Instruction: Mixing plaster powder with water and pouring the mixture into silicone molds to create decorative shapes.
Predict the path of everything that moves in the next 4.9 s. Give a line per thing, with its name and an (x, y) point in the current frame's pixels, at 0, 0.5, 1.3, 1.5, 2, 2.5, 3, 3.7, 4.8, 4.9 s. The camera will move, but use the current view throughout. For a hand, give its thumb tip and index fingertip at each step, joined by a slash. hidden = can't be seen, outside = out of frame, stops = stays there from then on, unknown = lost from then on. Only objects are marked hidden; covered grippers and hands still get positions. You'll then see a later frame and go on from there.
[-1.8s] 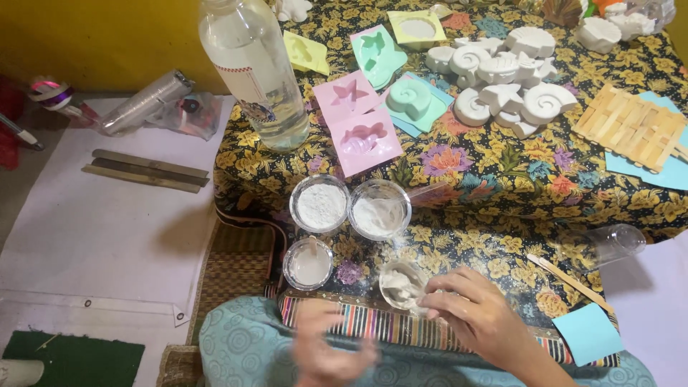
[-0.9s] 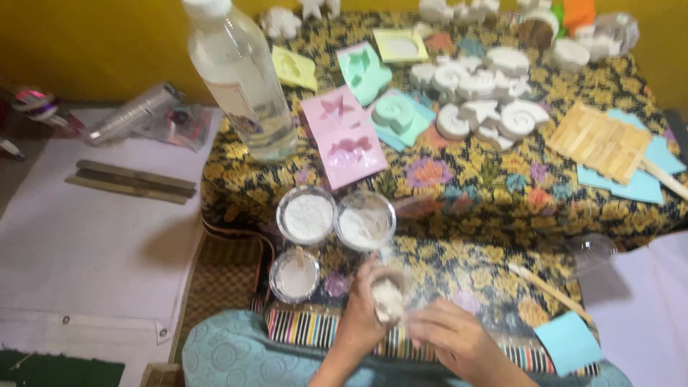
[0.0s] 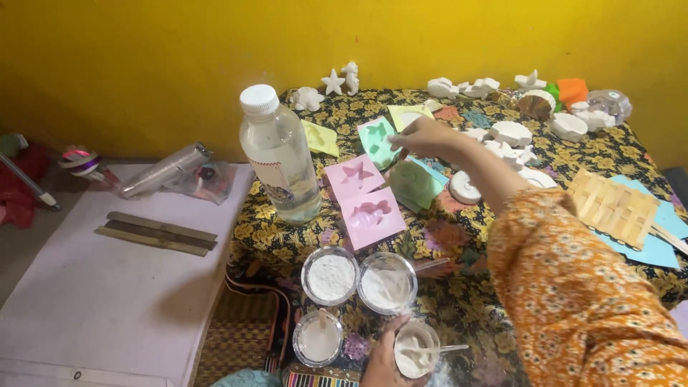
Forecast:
small clear plastic mixing cup: (416, 349) (418, 345) (431, 381) (440, 373) (462, 384) (479, 384) (477, 366) (475, 379) (473, 365) (474, 362)
plaster-coated clear plastic spoon: (439, 349) (437, 345) (443, 375) (470, 362) outside outside (496, 365) outside (498, 372) (497, 363)
pink starfish silicone mold: (354, 175) (367, 151) (468, 336) (474, 328) stops
left hand: (428, 380)/(407, 316) (427, 375)/(411, 314) (449, 386)/(420, 337) (456, 385)/(426, 330) outside/(453, 335) (474, 382)/(473, 339) (480, 363)/(460, 322) outside/(467, 332) (466, 357)/(465, 323) (468, 347)/(465, 322)
right hand: (389, 139)/(394, 153) (376, 137)/(383, 144) (489, 332)/(488, 324) (499, 377)/(496, 320) outside outside (543, 369)/(531, 366) outside outside/(505, 376) (523, 384)/(512, 380)

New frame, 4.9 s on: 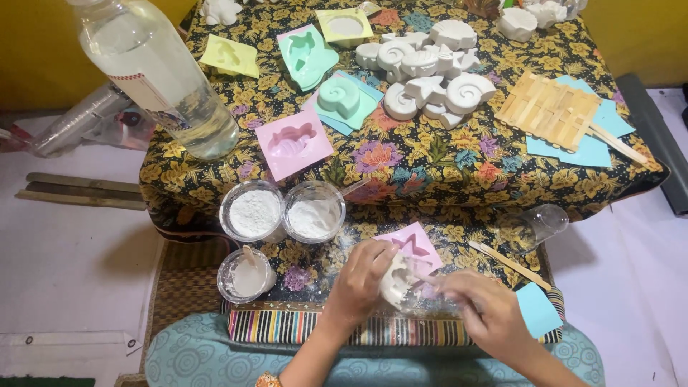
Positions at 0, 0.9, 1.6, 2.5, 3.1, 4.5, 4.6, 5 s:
small clear plastic mixing cup: (402, 283) (396, 263) (361, 266) (347, 271) (360, 283) (370, 301) (374, 301) (376, 293)
plaster-coated clear plastic spoon: (428, 281) (418, 278) (454, 252) (427, 246) (429, 232) (390, 316) (392, 315) (389, 306)
left hand: (404, 270)/(394, 247) (398, 257)/(386, 234) (385, 285)/(354, 241) (370, 288)/(344, 251) (374, 306)/(347, 250) (390, 310)/(360, 256) (390, 311)/(363, 255) (386, 287)/(367, 254)
right hand: (451, 296)/(440, 294) (451, 283)/(436, 276) (503, 255)/(496, 252) (448, 257)/(435, 255) (454, 239)/(444, 237) (403, 355)/(408, 347) (411, 347)/(410, 345) (407, 351)/(400, 336)

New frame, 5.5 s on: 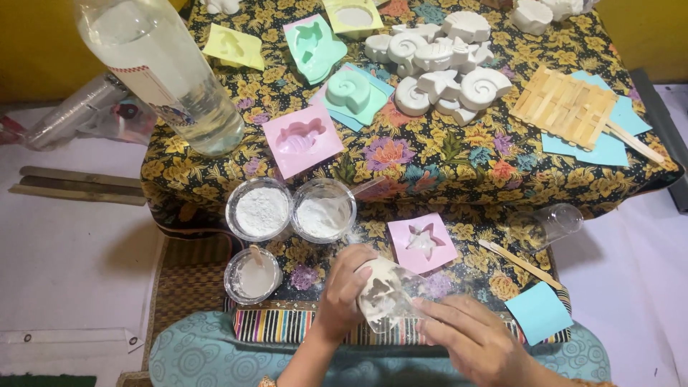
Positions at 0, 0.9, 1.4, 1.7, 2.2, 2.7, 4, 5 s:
small clear plastic mixing cup: (387, 293) (417, 286) (406, 283) (398, 279) (367, 275) (344, 277) stops
plaster-coated clear plastic spoon: (409, 301) (435, 293) (424, 295) (419, 285) (475, 250) (446, 249) (437, 245) (437, 247)
left hand: (397, 283)/(370, 272) (406, 261)/(402, 257) (402, 269)/(390, 241) (381, 271)/(380, 241) (385, 292)/(354, 254) (370, 297)/(326, 259) (404, 265)/(407, 265) (405, 268)/(408, 274)
right hand: (426, 333)/(425, 323) (461, 298)/(448, 297) (457, 306)/(449, 303) (461, 299)/(450, 295) (520, 274)/(516, 267) (473, 273)/(464, 270) (451, 250)/(444, 249) (448, 257)/(446, 251)

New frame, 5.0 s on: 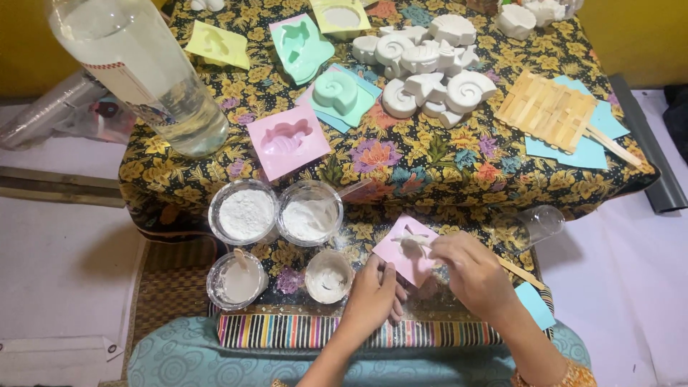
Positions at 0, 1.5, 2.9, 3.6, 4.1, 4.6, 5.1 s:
small clear plastic mixing cup: (329, 276) (329, 276) (329, 276) (329, 276) (339, 316) (347, 311) (332, 304)
plaster-coated clear plastic spoon: (426, 246) (425, 249) (436, 255) (396, 283) (347, 321) (369, 316) (344, 327)
left hand: (394, 267)/(397, 274) (395, 272)/(397, 262) (398, 277)/(401, 275) (350, 307)/(296, 282) (348, 345)/(350, 291) (351, 298)/(329, 278) (348, 290)/(308, 275)
right hand: (437, 256)/(435, 250) (430, 258)/(428, 252) (460, 275)/(454, 276) (461, 302)/(441, 299) (370, 345)/(364, 339) (383, 332)/(377, 321) (363, 364)/(354, 360)

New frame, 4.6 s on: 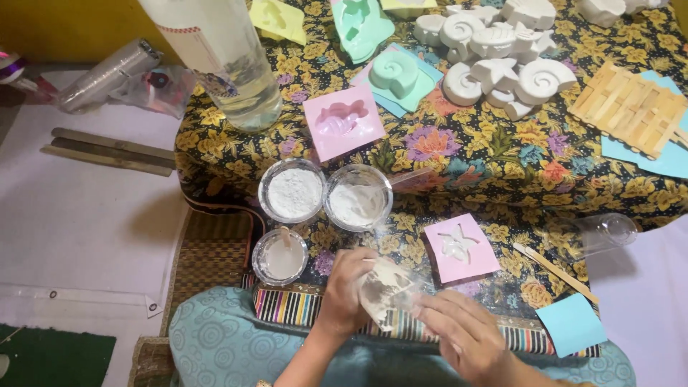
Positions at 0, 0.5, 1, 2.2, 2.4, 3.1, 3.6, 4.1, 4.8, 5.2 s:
small clear plastic mixing cup: (388, 297) (376, 288) (390, 295) (362, 267) stops
plaster-coated clear plastic spoon: (411, 304) (383, 312) (406, 301) (489, 256) (478, 265) (479, 255) (470, 259) (472, 254) (471, 256) (474, 249)
left hand: (390, 285)/(372, 263) (388, 276)/(351, 258) (389, 281)/(371, 273) (381, 297)/(328, 266) (377, 324)/(343, 312) (425, 295)/(427, 272) (434, 271)/(435, 267) stops
right hand: (424, 322)/(420, 310) (403, 350)/(394, 346) (420, 332)/(424, 325) (530, 300)/(526, 294) (503, 300)/(500, 295) (509, 289)/(504, 285) (490, 286)/(487, 280) (497, 286)/(493, 282) (487, 279)/(484, 275) (504, 273)/(495, 268)

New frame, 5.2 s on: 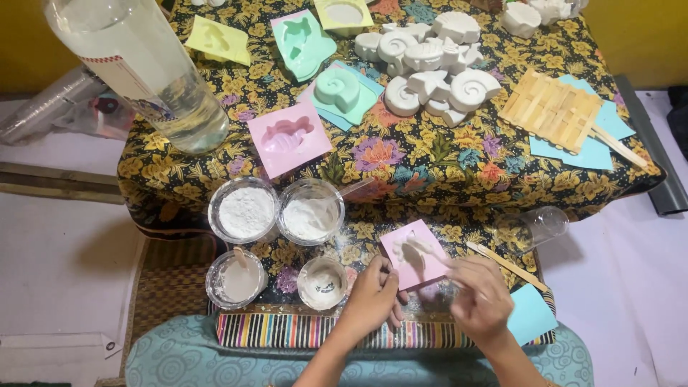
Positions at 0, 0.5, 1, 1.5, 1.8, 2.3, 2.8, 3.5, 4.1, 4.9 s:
plaster-coated clear plastic spoon: (432, 253) (439, 253) (467, 251) (336, 264) stops
pink starfish silicone mold: (415, 255) (415, 254) (413, 254) (406, 266) (402, 264) (405, 277) (404, 269) stops
left hand: (396, 278)/(399, 275) (394, 277)/(398, 276) (396, 278)/(398, 273) (381, 279)/(384, 261) (382, 276)/(375, 259) (386, 281)/(381, 253) (384, 274)/(379, 254) (386, 278)/(382, 251) (389, 277)/(385, 255) (382, 270)/(370, 246)
right hand: (460, 274)/(450, 270) (468, 268)/(459, 261) (522, 253)/(511, 254) (437, 234)/(432, 209) (432, 238)/(438, 253) (438, 266)/(437, 278) (437, 270)/(435, 282) (434, 272)/(433, 284) (440, 251)/(436, 258) (439, 266)/(434, 271)

